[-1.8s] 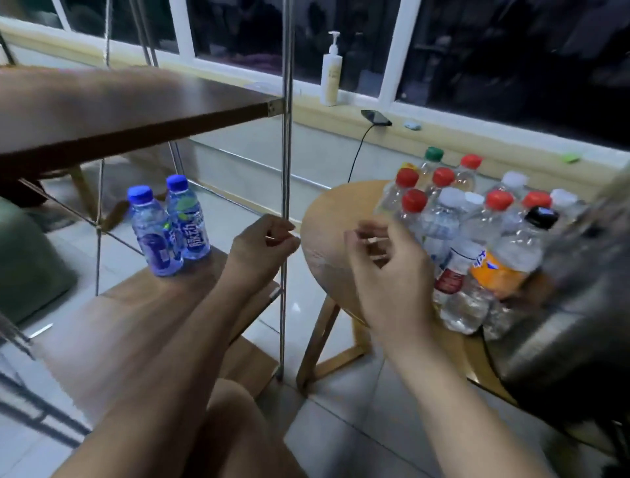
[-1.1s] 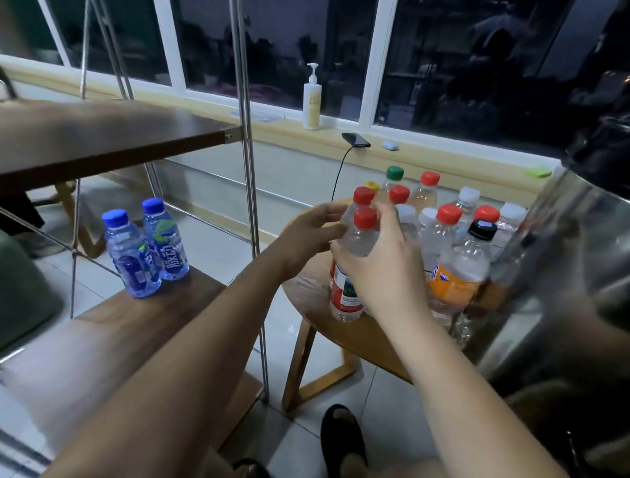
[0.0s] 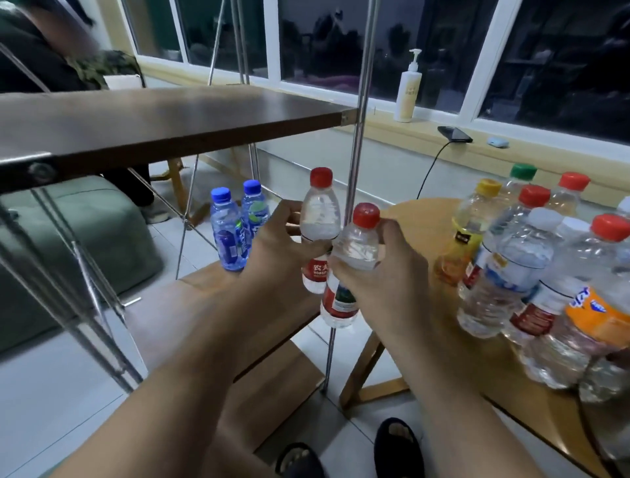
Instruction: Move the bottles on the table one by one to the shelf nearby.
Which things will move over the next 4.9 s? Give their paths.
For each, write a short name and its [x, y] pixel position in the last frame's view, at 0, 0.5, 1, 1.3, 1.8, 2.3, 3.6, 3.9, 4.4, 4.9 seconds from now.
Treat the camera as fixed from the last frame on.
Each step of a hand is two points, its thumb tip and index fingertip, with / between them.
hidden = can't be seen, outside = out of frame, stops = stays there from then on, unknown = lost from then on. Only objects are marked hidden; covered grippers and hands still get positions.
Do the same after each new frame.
red-capped water bottle: [349, 268] [253, 247] [205, 241] [203, 238] [197, 235] [208, 237] stops
red-capped water bottle: [319, 232] [213, 249] [170, 245] [170, 247] [166, 244] [171, 254] stops
white-capped water bottle with blue label: [508, 273] [508, 273] [508, 273] [508, 273] [508, 273] [508, 273] [516, 287] [540, 323] [567, 369] [627, 422]
black-capped bottle with orange label: [591, 320] [591, 320] [591, 320] [591, 320] [591, 320] [591, 320] [591, 320] [591, 320] [591, 320] [609, 310]
left hand: [332, 241]/[310, 211] [231, 255]/[205, 244] [188, 259]/[156, 244] [192, 273]/[151, 268] [190, 278]/[176, 279] [238, 243]/[236, 244] [513, 297]/[474, 259] [518, 337]/[494, 292] [533, 229]/[522, 230] outside
right hand: [327, 259]/[358, 229] [235, 244]/[254, 220] [188, 239]/[201, 210] [201, 256]/[220, 235] [208, 272]/[212, 265] [262, 256]/[268, 249] [489, 334]/[527, 312] [473, 326]/[515, 299] [486, 368]/[524, 338] [516, 406]/[559, 372]

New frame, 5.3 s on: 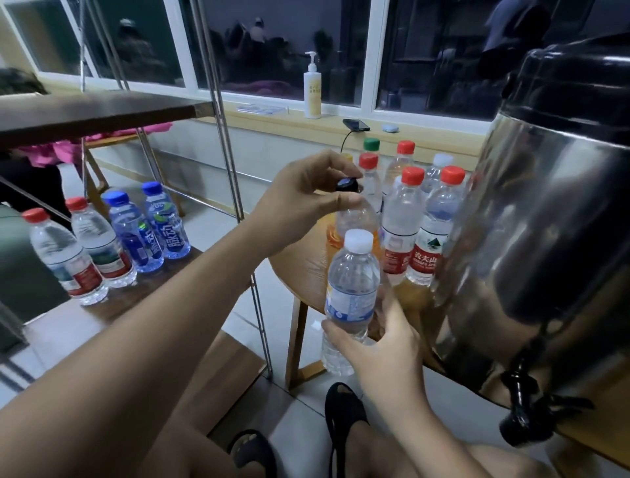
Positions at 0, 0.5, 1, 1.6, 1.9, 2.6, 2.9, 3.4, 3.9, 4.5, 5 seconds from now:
white-capped water bottle with blue label: [350, 301] [223, 280] [180, 253] [180, 247] [181, 242] [181, 224] [180, 224] stops
black-capped bottle with orange label: [346, 225] [173, 278] [109, 275] [111, 274] [101, 267] [53, 267] [38, 270] [19, 269] stops
red-capped water bottle: [369, 185] [369, 185] [369, 185] [369, 185] [369, 185] [369, 185] [369, 185] [369, 185] [369, 185] [369, 185] [361, 207]
left hand: [354, 203]/[350, 183] [177, 235]/[173, 219] [104, 238]/[79, 224] [159, 320]/[157, 300] [147, 312]/[142, 292] [119, 304]/[108, 302] [115, 314]/[94, 309] [100, 310]/[76, 316] [122, 295]/[87, 308] [250, 231]/[250, 228] [366, 231]/[345, 210]
right hand: [324, 327]/[356, 287] [206, 310]/[230, 278] [168, 274]/[189, 248] [182, 284]/[195, 271] [188, 291]/[180, 272] [184, 279]/[187, 256] [184, 279]/[185, 255] [184, 279]/[185, 254] [192, 281]/[196, 257] [256, 268]/[260, 262] [369, 257]/[406, 236]

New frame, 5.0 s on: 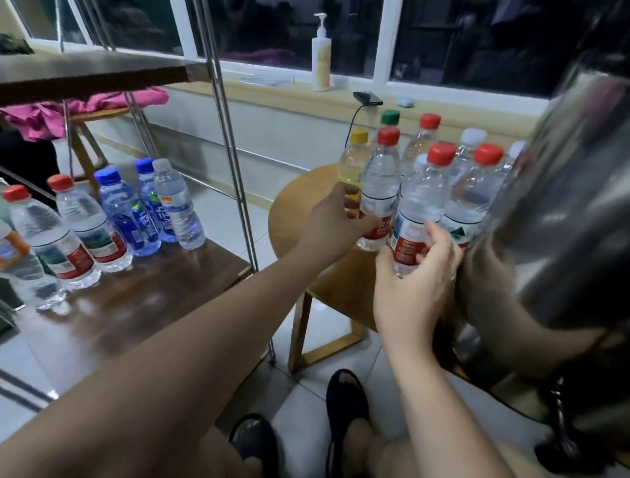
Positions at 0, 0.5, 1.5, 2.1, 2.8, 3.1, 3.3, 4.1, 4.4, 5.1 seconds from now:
red-capped water bottle: [379, 190] [380, 194] [189, 231] [125, 243] [110, 230] stops
red-capped water bottle: [418, 210] [417, 209] [235, 211] [168, 232] [144, 217] stops
yellow-capped juice bottle: [352, 172] [352, 172] [352, 172] [352, 172] [352, 172] [352, 172] [352, 172] [353, 177] [354, 177] [356, 187]
white-capped bottle with cartoon label: [420, 164] [420, 164] [420, 164] [420, 164] [420, 164] [420, 164] [420, 164] [420, 164] [416, 203] [390, 197]
left hand: [382, 217]/[358, 193] [392, 221]/[365, 204] [224, 259]/[199, 238] [153, 258]/[129, 248] [133, 249]/[100, 250] [145, 240]/[133, 243] [195, 226]/[184, 223] [367, 215]/[333, 186] [371, 214]/[347, 196] [365, 222]/[344, 200]
right hand: [387, 247]/[429, 224] [388, 249]/[436, 228] [218, 248]/[243, 219] [163, 266]/[178, 235] [161, 254]/[165, 242] [169, 249]/[178, 237] [211, 237]/[211, 228] [376, 245]/[411, 224] [369, 241]/[430, 221] [371, 228]/[401, 213]

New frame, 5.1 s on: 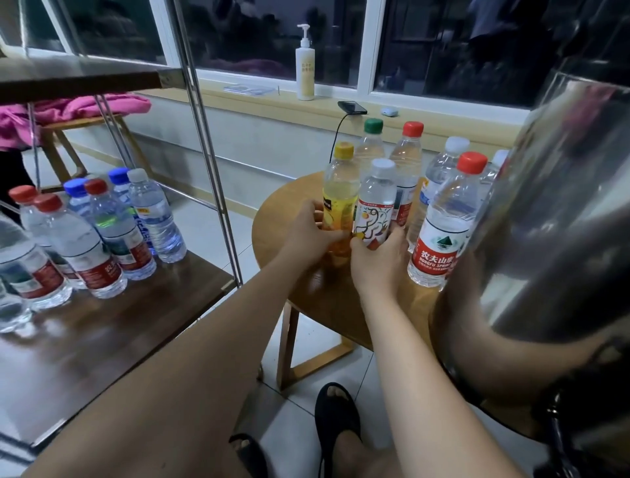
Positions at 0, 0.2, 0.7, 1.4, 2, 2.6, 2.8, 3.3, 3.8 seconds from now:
yellow-capped juice bottle: [341, 197] [321, 208] [205, 228] [84, 286] [31, 296] outside outside outside outside
white-capped bottle with cartoon label: [375, 207] [358, 211] [248, 221] [121, 276] [80, 286] [43, 283] [32, 277] stops
left hand: [351, 232]/[329, 210] [333, 245]/[312, 218] [226, 269]/[203, 239] [108, 318]/[84, 301] [71, 322]/[32, 314] [71, 308]/[11, 318] [51, 311]/outside [87, 287]/[44, 281] [261, 239]/[252, 219]
right hand: [357, 239]/[387, 223] [340, 234]/[366, 218] [225, 252]/[257, 231] [102, 304]/[134, 270] [91, 319]/[102, 286] [71, 322]/[65, 302] [59, 324]/[43, 302] [85, 286]/[89, 272] [268, 236]/[275, 218]

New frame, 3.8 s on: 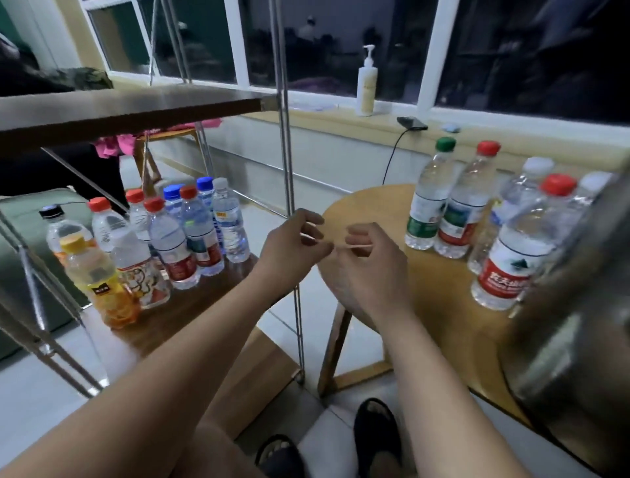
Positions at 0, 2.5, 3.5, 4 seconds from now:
green-capped water bottle: [429, 195] [442, 235] [249, 262] [245, 239]
red-capped water bottle: [467, 201] [434, 187] [216, 259] [208, 246]
left hand: [331, 247]/[324, 228] [428, 224]/[430, 207] [236, 271]/[212, 256] [225, 259]/[199, 245]
right hand: [339, 245]/[346, 229] [418, 234]/[456, 224] [233, 266]/[255, 240] [242, 262]/[263, 251]

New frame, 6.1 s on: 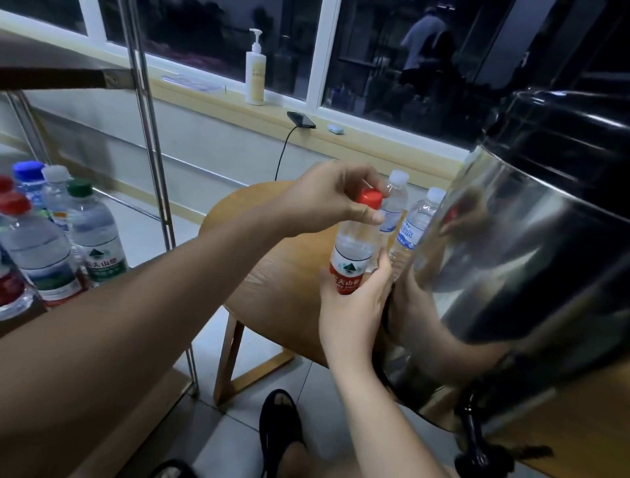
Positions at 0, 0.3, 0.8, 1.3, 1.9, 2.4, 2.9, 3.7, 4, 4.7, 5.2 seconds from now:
red-capped water bottle: [353, 248] [340, 258] [341, 263] [300, 261] [99, 296] [30, 298] outside outside stops
white-capped water bottle with blue label: [390, 209] [390, 209] [385, 217] [267, 230] [14, 289] outside outside outside outside hidden hidden
left hand: [377, 221]/[377, 197] [374, 166]/[375, 180] [393, 225]/[392, 193] [287, 226]/[279, 186] [58, 260]/[12, 219] outside outside [54, 289]/[54, 290] [219, 259]/[220, 258] [405, 221]/[402, 195] [412, 238]/[420, 216]
right hand: [323, 270]/[379, 248] [322, 267]/[360, 248] [323, 272]/[362, 250] [280, 268]/[317, 248] [83, 317]/[115, 274] [15, 332]/[54, 287] [25, 327]/[44, 318] [110, 311]/[105, 301] [261, 293]/[259, 286] [285, 295]/[288, 292] [286, 297]/[288, 295]

